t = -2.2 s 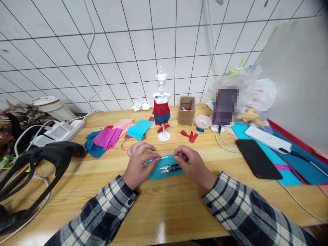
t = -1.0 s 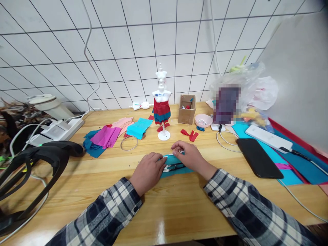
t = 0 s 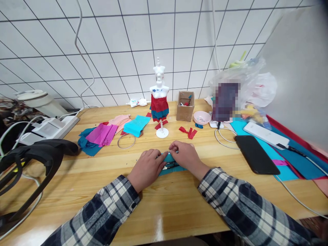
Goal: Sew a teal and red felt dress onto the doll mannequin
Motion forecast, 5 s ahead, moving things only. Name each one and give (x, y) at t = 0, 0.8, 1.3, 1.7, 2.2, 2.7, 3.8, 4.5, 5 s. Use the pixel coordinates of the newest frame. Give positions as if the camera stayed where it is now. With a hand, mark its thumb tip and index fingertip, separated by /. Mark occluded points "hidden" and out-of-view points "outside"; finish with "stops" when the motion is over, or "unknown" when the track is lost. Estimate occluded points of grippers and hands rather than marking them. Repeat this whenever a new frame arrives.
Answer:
thin tape roll: (127, 141) (127, 141) (127, 141) (127, 141) (129, 142) (169, 162) (158, 154) (160, 158) (160, 158)
long white tape strip: (169, 153) (173, 153) stops
left hand: (166, 163)/(168, 154) (166, 163)/(169, 156) (166, 163)/(169, 156) (149, 149)/(152, 141) (132, 146)/(131, 148) (166, 172)/(165, 174) (164, 163)/(168, 159) (160, 161)/(160, 165) (160, 161)/(160, 165)
right hand: (172, 150)/(171, 150) (180, 151)/(179, 145) (184, 150)/(187, 144) (191, 139)/(189, 136) (189, 138)/(188, 137) (173, 156)/(166, 149) (168, 159)/(170, 161) (167, 159)/(169, 161) (167, 161)/(168, 163)

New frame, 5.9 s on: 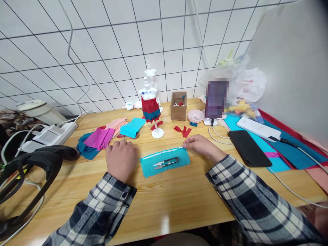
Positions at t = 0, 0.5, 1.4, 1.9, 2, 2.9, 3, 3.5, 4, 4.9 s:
teal fabric strip: (165, 162) (165, 162) (165, 162) (165, 162) (165, 162) (160, 166) (160, 166) (160, 167) (165, 165) (171, 169)
black thread snips: (167, 163) (167, 163) (167, 163) (167, 163) (167, 163) (166, 166) (166, 167) (164, 180) (183, 139) (190, 136)
short white tape strip: (181, 148) (179, 148) (180, 148) (179, 148) (181, 148) hidden hidden hidden (182, 140) (182, 140)
left hand: (135, 148)/(129, 146) (174, 156)/(176, 153) (177, 157)/(180, 149) (176, 156)/(179, 151) (176, 156)/(179, 151) (148, 160)/(146, 160) (148, 160)/(146, 161) (148, 156)/(148, 157) (150, 161)/(149, 159) (159, 164)/(159, 167)
right hand: (183, 147)/(183, 148) (182, 147)/(182, 149) (183, 148)/(183, 150) (184, 147)/(188, 143) (184, 147)/(189, 142) (172, 167)/(169, 165) (172, 169)/(168, 165) (171, 182)/(169, 175) (185, 139)/(184, 138) (168, 157)/(170, 160)

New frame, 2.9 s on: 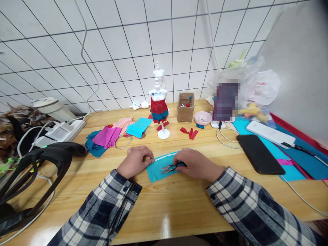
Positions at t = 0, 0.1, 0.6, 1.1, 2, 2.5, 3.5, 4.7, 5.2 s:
teal fabric strip: (166, 166) (166, 166) (166, 167) (171, 166) (178, 170) (179, 168) (182, 155) (183, 151) (182, 150)
black thread snips: (173, 167) (173, 168) (171, 181) (191, 140) (198, 138) stops
left hand: (154, 159)/(153, 159) (154, 159)/(153, 160) (155, 156)/(154, 156) (156, 161)/(156, 159) (167, 164)/(166, 168) (167, 162)/(168, 166) (170, 162)/(173, 165) (170, 161)/(171, 162) (166, 158)/(166, 163)
right hand: (178, 168)/(175, 166) (178, 171)/(174, 166) (177, 183)/(175, 176) (193, 141)/(191, 139) (175, 158)/(176, 161) (170, 163)/(169, 164) (174, 160)/(175, 163) (171, 158)/(170, 159) (169, 160)/(166, 159)

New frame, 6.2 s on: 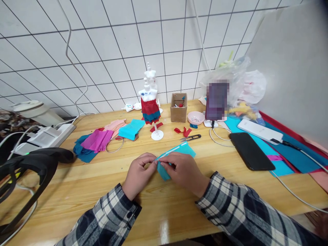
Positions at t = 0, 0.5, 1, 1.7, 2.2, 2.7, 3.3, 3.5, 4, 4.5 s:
teal fabric strip: (176, 153) (176, 154) (173, 161) (174, 162) (174, 161) (174, 161) (175, 163) (171, 165) (160, 168) (161, 168)
long white tape strip: hidden hidden hidden hidden hidden hidden hidden hidden (173, 151) (178, 103)
left hand: (159, 161)/(161, 165) (159, 162)/(162, 165) (162, 163)/(168, 165) (163, 164)/(167, 167) (162, 163)/(166, 169) (163, 165)/(167, 169) (163, 164)/(167, 168) (157, 162)/(160, 166) (138, 163)/(138, 169) (140, 164)/(140, 165)
right hand: (162, 164)/(158, 163) (163, 164)/(159, 163) (167, 160)/(165, 157) (165, 161)/(166, 162) (165, 162)/(165, 163) (164, 164)/(165, 164) (165, 160)/(165, 162) (172, 153)/(171, 155) (182, 145)/(182, 147) (185, 102)/(184, 102)

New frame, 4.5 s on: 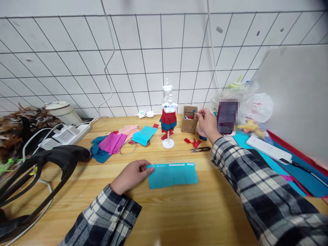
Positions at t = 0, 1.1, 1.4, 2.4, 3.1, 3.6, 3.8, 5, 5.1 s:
left hand: (154, 168)/(152, 170) (155, 170)/(154, 167) (154, 171)/(154, 169) (153, 170)/(156, 170) (152, 171)/(161, 172) (153, 176)/(163, 169) (169, 190)/(173, 168) (171, 192)/(174, 170) (172, 193)/(175, 170)
right hand: (198, 114)/(197, 114) (181, 151)/(179, 152) (177, 167)/(177, 162) (182, 168)/(178, 167) (183, 170)/(171, 171) (181, 172)/(172, 172) (181, 173)/(172, 171) (185, 171)/(182, 168) (186, 172)/(182, 168)

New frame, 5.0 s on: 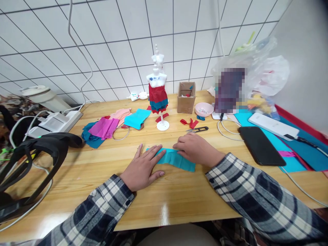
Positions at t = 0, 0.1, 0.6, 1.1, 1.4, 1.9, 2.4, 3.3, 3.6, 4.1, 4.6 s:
teal fabric strip: (172, 158) (172, 158) (176, 140) (163, 138) (161, 147) (158, 145) stops
left hand: (164, 173)/(167, 152) (165, 174)/(168, 153) (164, 159)/(159, 168) (174, 152)/(173, 144) (171, 153)/(171, 147) (171, 154)/(169, 145) (168, 150)/(167, 146) (170, 153)/(167, 146) (170, 153)/(168, 149) stops
right hand: (179, 152)/(176, 150) (179, 153)/(176, 150) (180, 136)/(181, 139) (169, 141)/(168, 142) (169, 142)/(170, 144) (169, 141)/(170, 144) (171, 141)/(173, 134) (171, 152)/(168, 152) (171, 153)/(169, 153) (171, 151)/(170, 152) (168, 150)/(167, 152)

